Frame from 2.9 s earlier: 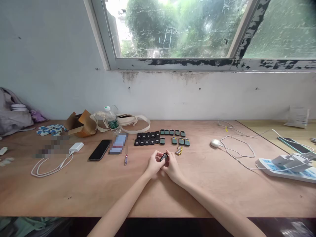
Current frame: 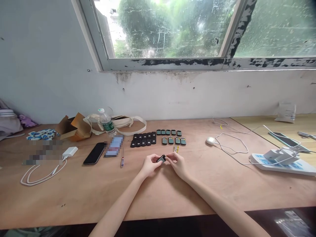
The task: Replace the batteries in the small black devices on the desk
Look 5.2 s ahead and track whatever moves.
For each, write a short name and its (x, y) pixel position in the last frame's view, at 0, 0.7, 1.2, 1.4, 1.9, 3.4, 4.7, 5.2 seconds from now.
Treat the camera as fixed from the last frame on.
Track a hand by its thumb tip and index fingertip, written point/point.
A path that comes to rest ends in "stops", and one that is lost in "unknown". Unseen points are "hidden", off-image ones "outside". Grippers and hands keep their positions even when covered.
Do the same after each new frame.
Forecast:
small black device with screen: (161, 159) (160, 159) (161, 158) (162, 159) (161, 158) (159, 141) stops
small black device with screen: (179, 133) (179, 133) (179, 133) (179, 133) (179, 133) (180, 131) (162, 158) (161, 159)
small yellow battery: (175, 152) (175, 152) (175, 152) (175, 152) (175, 152) (175, 152) (168, 153) (165, 157)
left hand: (164, 162)/(162, 160) (165, 162)/(162, 160) (163, 160)/(162, 157) (163, 161)/(162, 158) (162, 160)/(159, 159) (156, 158)/(155, 149) (164, 160)/(162, 158) (164, 163)/(164, 160)
right hand: (166, 157)/(167, 158) (166, 160)/(160, 157) (166, 157)/(163, 158) (165, 158)/(164, 160) (160, 167)/(162, 153) (178, 133)/(181, 126) (168, 154)/(166, 153) (165, 158)/(165, 159)

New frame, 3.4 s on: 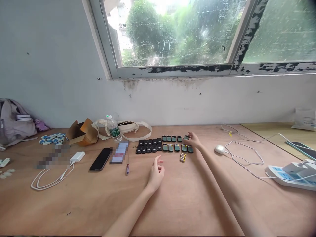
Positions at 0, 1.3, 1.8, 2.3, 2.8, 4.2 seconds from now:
small black device with screen: (186, 138) (169, 167) (168, 169) (168, 169) (168, 169) (171, 172)
small yellow battery: (182, 161) (175, 163) (171, 167) hidden hidden hidden
left hand: (162, 167)/(161, 157) (170, 169)/(168, 167) (170, 172)/(170, 170) (171, 172)/(170, 169) stops
right hand: (184, 140)/(187, 132) (175, 164)/(172, 162) (171, 167)/(172, 168) (171, 168)/(169, 170) (173, 169)/(168, 165) (174, 165)/(171, 167)

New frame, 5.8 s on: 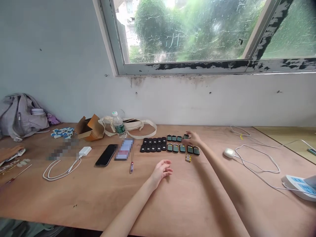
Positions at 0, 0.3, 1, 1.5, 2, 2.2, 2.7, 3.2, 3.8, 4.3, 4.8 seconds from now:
small black device with screen: (186, 137) (173, 160) (171, 168) (172, 167) (172, 169) (172, 169) (172, 170) (172, 167) (175, 170) (175, 170) (189, 138)
small yellow battery: (188, 161) (188, 160) (188, 159) (178, 165) (176, 166) (176, 166) hidden hidden hidden hidden hidden
left hand: (169, 164)/(170, 163) (171, 162)/(171, 161) (175, 168)/(171, 166) (173, 169)/(174, 163) (174, 172)/(176, 166) (174, 172)/(175, 165) (176, 170)/(175, 164) (174, 169)/(173, 161) (177, 172)/(177, 166) (179, 172)/(175, 168) (174, 166)/(173, 164)
right hand: (183, 140)/(185, 132) (172, 163)/(174, 151) (187, 161)/(187, 162) (179, 166)/(177, 167) (175, 167)/(175, 169) (175, 168)/(173, 169) (176, 171)/(171, 161) (177, 170)/(173, 159) (178, 167)/(178, 173) (174, 178)/(173, 161) (188, 142)/(188, 136)

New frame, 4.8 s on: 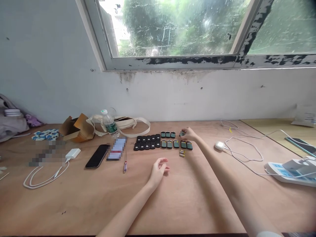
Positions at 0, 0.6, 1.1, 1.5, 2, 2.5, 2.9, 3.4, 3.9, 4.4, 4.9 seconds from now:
small black device with screen: (173, 135) (173, 134) (166, 164) (167, 166) (169, 167) (169, 166) (170, 165) (171, 165) (170, 166) (176, 145) (173, 134)
small yellow battery: (182, 156) (182, 156) (182, 156) (179, 157) (176, 158) (173, 161) (173, 161) hidden hidden hidden hidden
left hand: (167, 162)/(167, 160) (166, 162)/(168, 162) (159, 157)/(160, 156) (170, 170)/(167, 163) (169, 171)/(171, 164) (169, 169)/(171, 169) (169, 169)/(171, 169) (168, 169)/(171, 169) (171, 169)/(170, 161) (162, 157)/(168, 161) (163, 158)/(169, 164)
right hand: (181, 137)/(181, 132) (172, 137)/(171, 128) (165, 167)/(166, 156) (181, 155)/(179, 156) (174, 157)/(174, 159) (171, 159)/(171, 161) (171, 159)/(170, 162) (170, 166)/(169, 162) (172, 176)/(171, 157) (171, 149)/(174, 139) (169, 135)/(172, 128)

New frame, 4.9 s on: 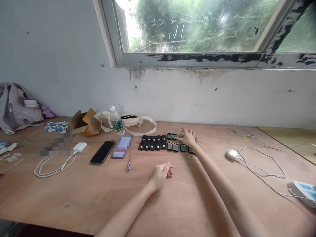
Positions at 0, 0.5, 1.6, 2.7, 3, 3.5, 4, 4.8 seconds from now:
small black device with screen: (174, 136) (176, 139) (171, 171) (172, 171) (171, 170) (171, 171) (174, 176) (178, 136)
small yellow battery: (189, 157) (189, 157) hidden (176, 169) hidden hidden hidden hidden
left hand: (169, 161)/(174, 169) (166, 161)/(170, 163) (173, 176)/(173, 175) (173, 176)/(175, 176) (173, 176)/(174, 176) (173, 176)/(174, 176) (173, 171)/(174, 169) (162, 166)/(167, 165)
right hand: (176, 137)/(180, 129) (173, 143)/(176, 135) (189, 160)/(186, 161) (176, 167)/(174, 170) (175, 169)/(174, 172) (178, 172)/(173, 169) (176, 178)/(177, 165) (177, 140)/(178, 132)

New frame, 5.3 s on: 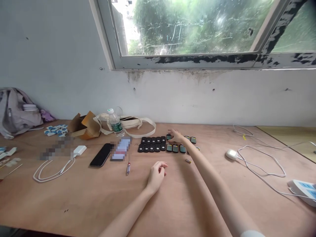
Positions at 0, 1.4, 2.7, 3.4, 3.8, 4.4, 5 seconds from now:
small black device with screen: (169, 136) (173, 174) (171, 173) (172, 171) (174, 175) (170, 139) (169, 138)
small yellow battery: (188, 161) (177, 168) hidden hidden hidden hidden hidden
left hand: (162, 167)/(167, 168) (173, 178)/(174, 178) (173, 177)/(175, 175) (173, 176)/(175, 173) (169, 168)/(173, 164) (163, 168)/(170, 167) (165, 169)/(172, 169)
right hand: (169, 141)/(168, 130) (177, 168)/(177, 166) (176, 170)/(170, 170) (178, 175)/(172, 175) (175, 181)/(174, 166) (169, 142)/(171, 134) (190, 139)/(190, 137)

